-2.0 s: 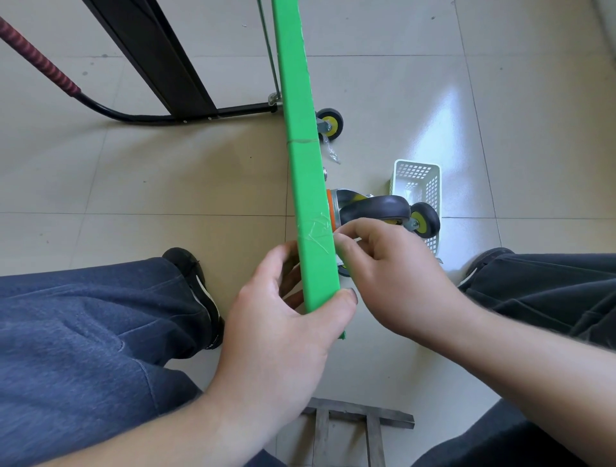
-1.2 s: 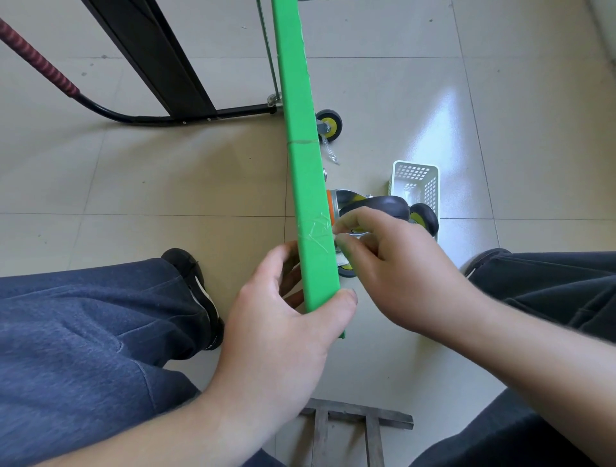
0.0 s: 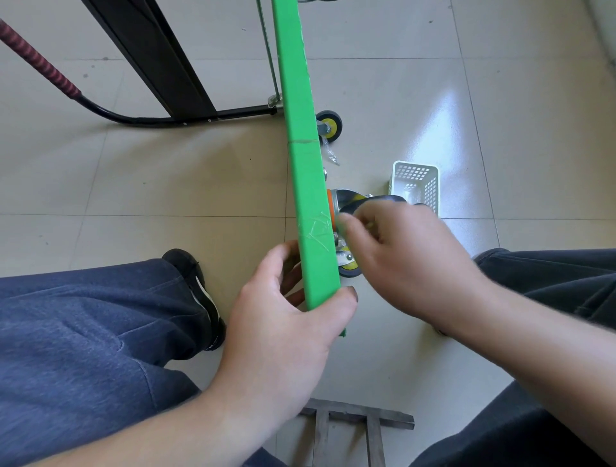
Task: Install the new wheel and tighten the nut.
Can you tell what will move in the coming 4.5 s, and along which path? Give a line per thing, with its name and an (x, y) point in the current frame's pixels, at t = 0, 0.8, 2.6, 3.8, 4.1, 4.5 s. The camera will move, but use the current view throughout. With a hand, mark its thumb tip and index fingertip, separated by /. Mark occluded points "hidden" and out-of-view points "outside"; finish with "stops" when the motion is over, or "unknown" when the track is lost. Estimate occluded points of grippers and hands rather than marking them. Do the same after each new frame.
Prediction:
silver open-ended wrench: hidden hidden hidden (462, 189) (394, 284) (365, 298)
left hand: (345, 299)/(341, 261) (317, 236)/(321, 225) (318, 222)/(330, 188) (321, 217)/(319, 195) stops
right hand: (341, 214)/(373, 250) (425, 237)/(435, 253) (412, 254)/(413, 254) (456, 187)/(448, 201) (387, 289)/(385, 300) (365, 305)/(371, 316)

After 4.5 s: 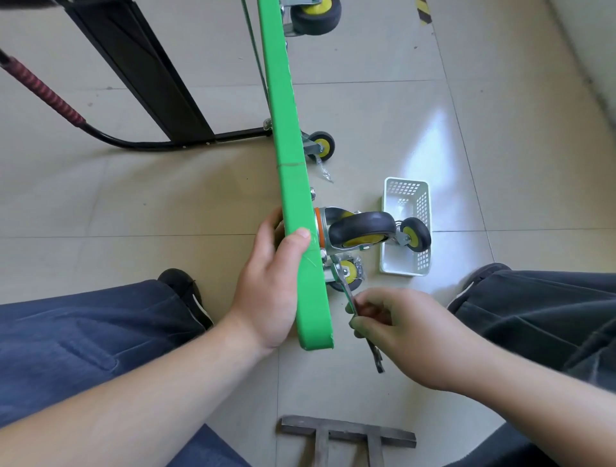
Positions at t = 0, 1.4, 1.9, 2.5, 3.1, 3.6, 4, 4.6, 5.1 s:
silver open-ended wrench: (355, 311) (360, 301) (375, 315) (349, 311) (338, 296) (345, 315) (358, 321) (368, 324) (349, 320)
right hand: (356, 318)/(361, 328) (336, 283)/(336, 298) (352, 298)/(347, 311) (343, 312)/(344, 307) (338, 300)/(334, 295) (339, 313)/(335, 318) (340, 300)/(340, 321) (345, 306)/(348, 323) (339, 318)/(341, 315)

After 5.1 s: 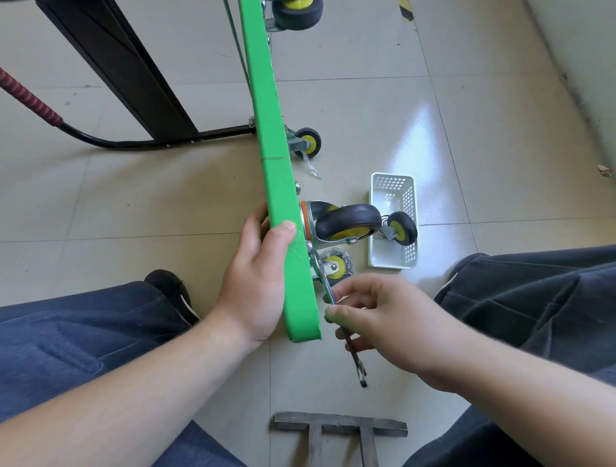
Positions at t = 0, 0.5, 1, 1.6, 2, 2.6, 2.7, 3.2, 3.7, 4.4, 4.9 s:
silver open-ended wrench: (337, 312) (330, 299) (328, 291) (340, 322) (346, 311) (339, 308) (335, 305) (326, 301) (336, 318) (355, 298) (342, 313)
right hand: (326, 310)/(329, 307) (322, 296)/(320, 297) (320, 291)/(312, 287) (324, 307)/(326, 321) (320, 289)/(318, 304) (325, 303)/(322, 295) (321, 301)/(319, 294) (315, 294)/(309, 291) (325, 287)/(320, 311) (326, 276)/(335, 289) (333, 301)/(331, 295)

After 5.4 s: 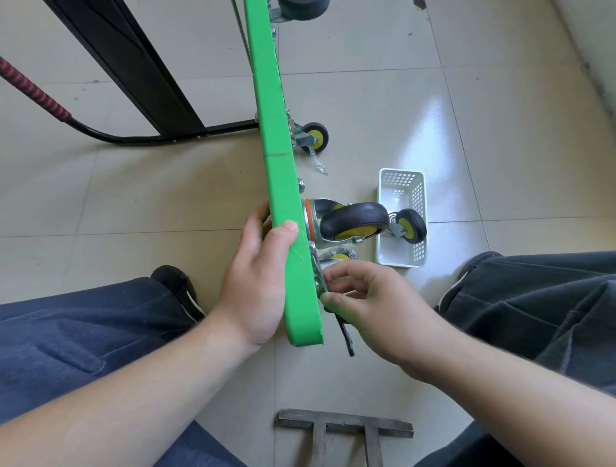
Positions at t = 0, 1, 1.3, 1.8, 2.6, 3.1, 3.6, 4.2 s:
silver open-ended wrench: (330, 299) (327, 306) (331, 308) (333, 317) (348, 310) (361, 328) (337, 304) (325, 297)
right hand: (325, 293)/(320, 286) (322, 300)/(309, 290) (326, 302)/(314, 295) (321, 295)/(311, 302) (324, 289)/(329, 312) (347, 317)/(346, 301) (332, 304)/(326, 291) (320, 301)/(314, 285)

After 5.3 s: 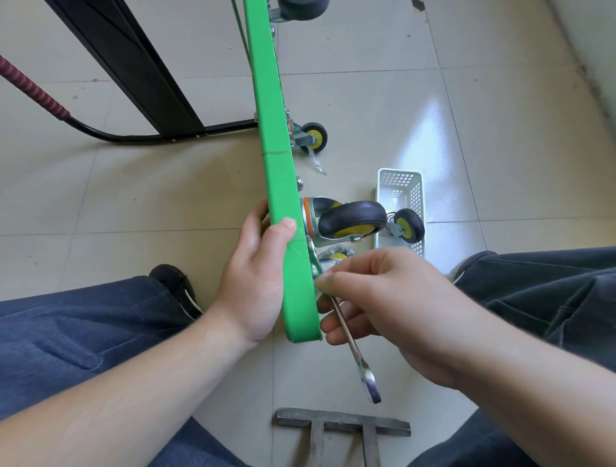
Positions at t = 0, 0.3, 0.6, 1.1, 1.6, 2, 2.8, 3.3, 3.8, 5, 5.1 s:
silver open-ended wrench: (340, 314) (340, 281) (350, 302) (342, 317) (334, 313) (335, 318) (339, 257) (371, 321) (338, 309) (337, 318) (339, 319)
right hand: (323, 284)/(323, 300) (313, 261)/(330, 287) (321, 282)/(334, 303) (333, 310)/(333, 309) (324, 303)/(323, 299) (323, 296)/(322, 299) (313, 242)/(319, 260) (349, 300)/(350, 314) (332, 310)/(334, 300) (323, 294)/(325, 304) (325, 300)/(326, 312)

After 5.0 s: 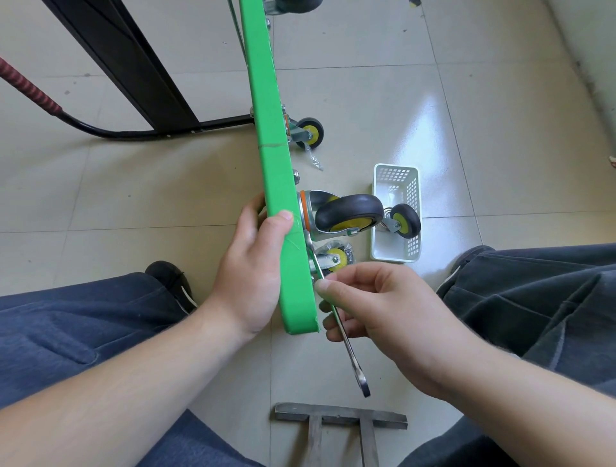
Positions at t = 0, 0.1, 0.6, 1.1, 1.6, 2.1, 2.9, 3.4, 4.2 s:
silver open-ended wrench: (334, 310) (336, 311) (343, 270) (349, 290) (343, 307) (329, 300) (333, 310) (338, 305) (337, 262)
right hand: (320, 287)/(322, 297) (322, 293)/(323, 304) (318, 257)/(325, 274) (328, 282)/(335, 299) (340, 312)/(342, 305) (326, 311)/(327, 300) (325, 308)/(324, 302) (326, 287)/(322, 302) (314, 245)/(310, 260)

